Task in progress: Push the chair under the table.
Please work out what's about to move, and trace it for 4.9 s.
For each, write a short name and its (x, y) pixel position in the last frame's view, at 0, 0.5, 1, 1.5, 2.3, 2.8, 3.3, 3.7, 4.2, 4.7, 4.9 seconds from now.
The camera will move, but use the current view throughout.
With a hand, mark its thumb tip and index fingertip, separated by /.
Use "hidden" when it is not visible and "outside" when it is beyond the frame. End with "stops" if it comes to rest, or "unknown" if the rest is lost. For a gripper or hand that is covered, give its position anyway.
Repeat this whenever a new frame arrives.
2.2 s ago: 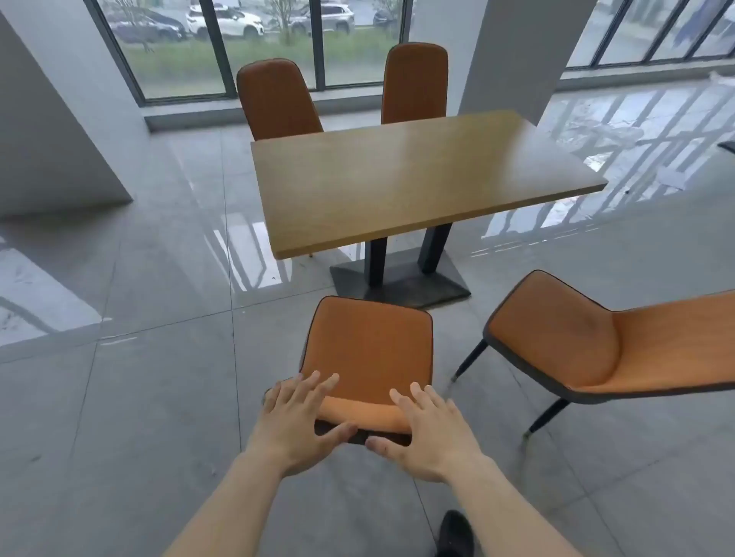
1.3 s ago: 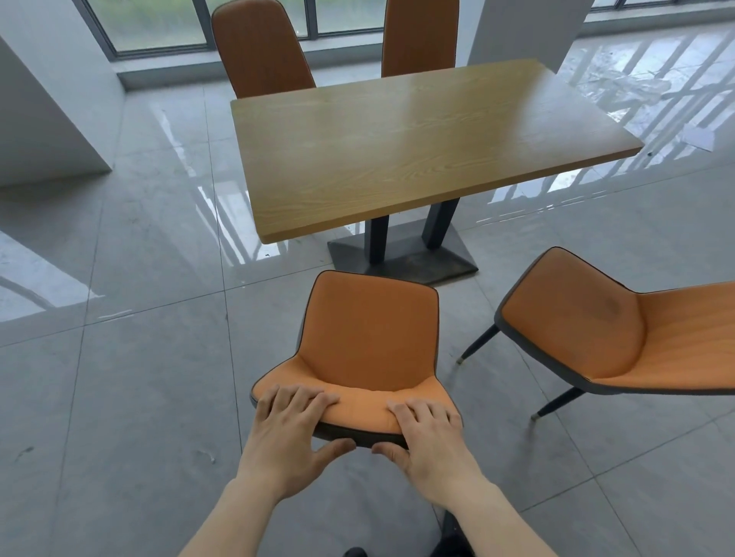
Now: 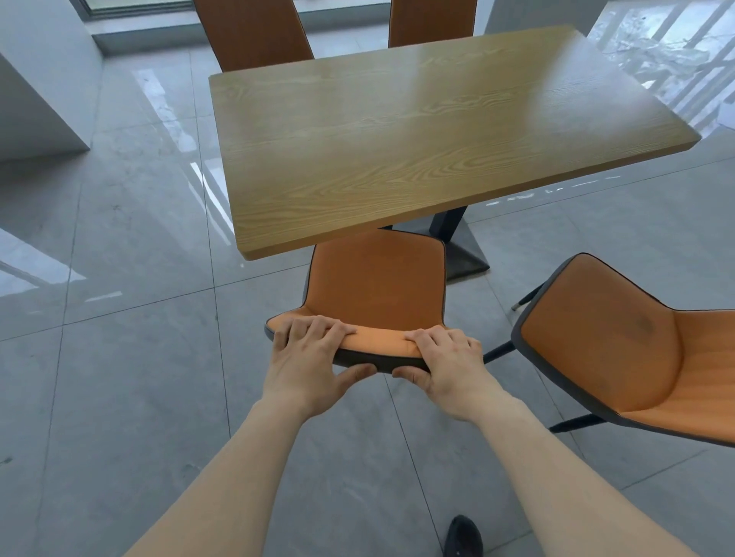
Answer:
orange chair: (643, 356) (643, 356) (643, 356) (643, 356) (643, 356) (643, 356) (638, 355) (633, 344) (593, 289) (562, 260) (560, 257)
left hand: (373, 361)/(352, 324) (372, 344)/(352, 308) (401, 348)/(377, 286) outside outside outside outside outside outside outside/(721, 247) outside/(711, 241)
right hand: (395, 363)/(408, 332) (394, 348)/(406, 319) (411, 364)/(440, 302) outside outside outside outside outside outside outside outside/(734, 224)

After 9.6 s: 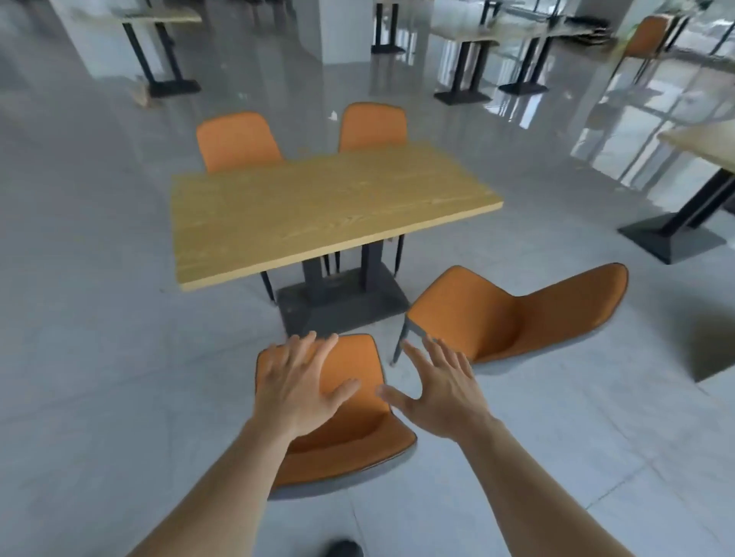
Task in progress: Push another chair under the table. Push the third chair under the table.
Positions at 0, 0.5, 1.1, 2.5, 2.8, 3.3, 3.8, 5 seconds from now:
orange chair: (339, 419) (326, 424) (315, 391) (306, 316) (308, 313) (320, 323) stops
orange chair: (511, 319) (511, 319) (511, 319) (511, 319) (511, 319) (511, 319) (511, 319) (497, 325)
left hand: (356, 377)/(333, 333) (334, 487)/(313, 444) (305, 441)/(295, 420) (299, 314)/(290, 311) (303, 315)/(290, 302) (454, 295)/(429, 271) (682, 299)/(644, 266) (628, 295)/(585, 294)
right hand: (378, 385)/(403, 336) (353, 496)/(362, 434) (324, 438)/(338, 418) (314, 314)/(326, 309) (318, 313)/(334, 298) (470, 308)/(482, 280) (711, 304)/(711, 280) (628, 294)/(593, 274)

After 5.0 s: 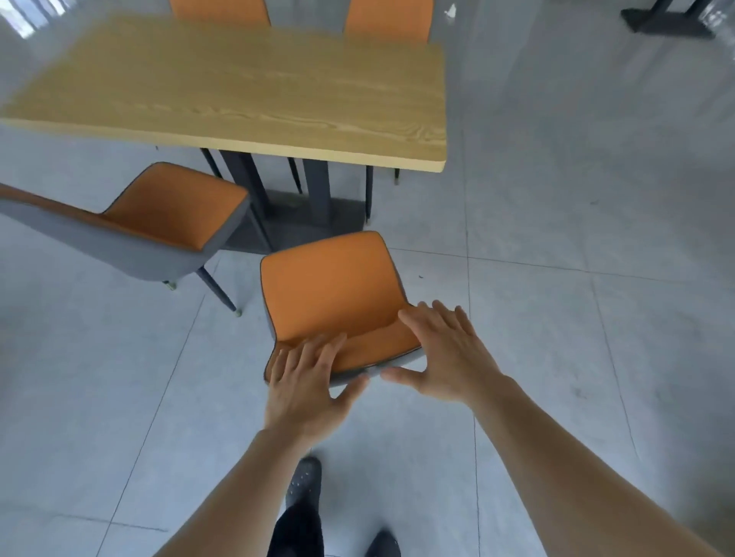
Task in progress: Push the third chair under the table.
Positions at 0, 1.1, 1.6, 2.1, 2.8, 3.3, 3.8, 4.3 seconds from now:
orange chair: (342, 316) (351, 283) (346, 254) (348, 248) (330, 253) (332, 254) (329, 254) (342, 258)
left hand: (366, 371)/(345, 332) (344, 306)/(337, 297) (319, 254)/(317, 249) (318, 247)/(319, 239) (266, 251)/(282, 242) (264, 248)/(283, 240) (266, 251)/(276, 237) (111, 171)/(129, 148)
right hand: (382, 371)/(402, 314) (359, 311)/(386, 291) (332, 261)/(364, 251) (332, 251)/(365, 242) (281, 262)/(328, 261) (282, 261)/(329, 259) (278, 261)/(324, 258) (142, 182)/(206, 177)

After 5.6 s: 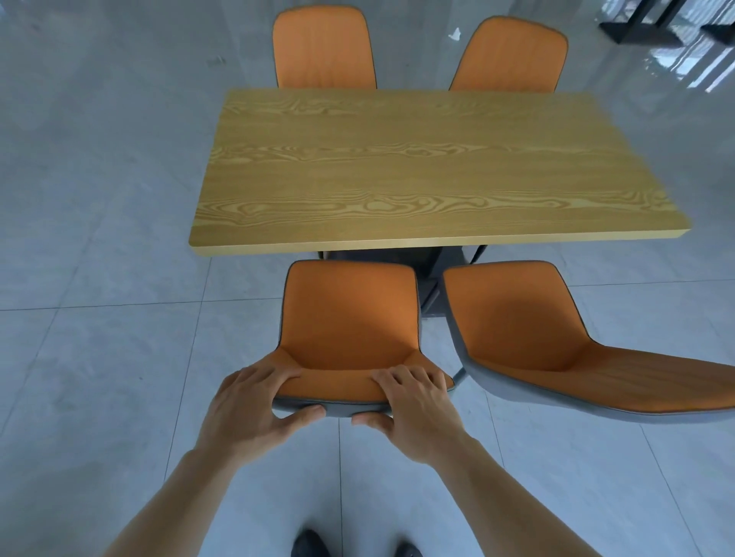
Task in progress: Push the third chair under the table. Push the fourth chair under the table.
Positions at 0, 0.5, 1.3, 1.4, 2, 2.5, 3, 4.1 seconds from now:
left hand: (321, 408)/(305, 374) (347, 416)/(325, 377) (345, 413)/(327, 383) (345, 414)/(327, 383) (343, 418)/(322, 367) (216, 366)/(204, 299) outside outside
right hand: (352, 414)/(373, 376) (379, 425)/(406, 382) (371, 425)/(399, 380) (369, 425)/(399, 381) (369, 423)/(399, 364) (275, 361)/(324, 293) outside/(14, 200) outside

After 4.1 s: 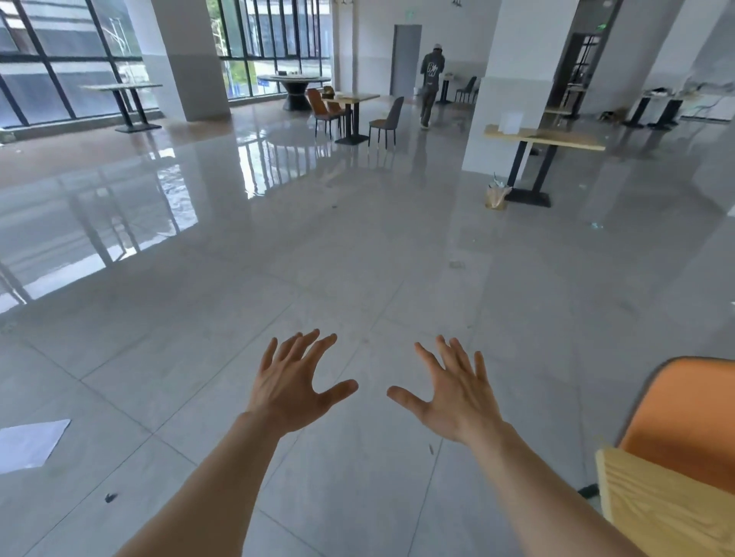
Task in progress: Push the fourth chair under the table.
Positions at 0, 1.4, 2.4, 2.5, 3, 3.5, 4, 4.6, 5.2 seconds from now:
orange chair: (687, 419) (687, 419) (687, 419) (687, 419) (687, 419) outside outside outside outside
left hand: (355, 381)/(333, 331) (685, 220)/(696, 218) outside outside outside outside outside outside outside
right hand: (392, 385)/(421, 337) (708, 232)/outside outside outside outside/(726, 383) outside/(714, 390) outside/(714, 376) outside outside

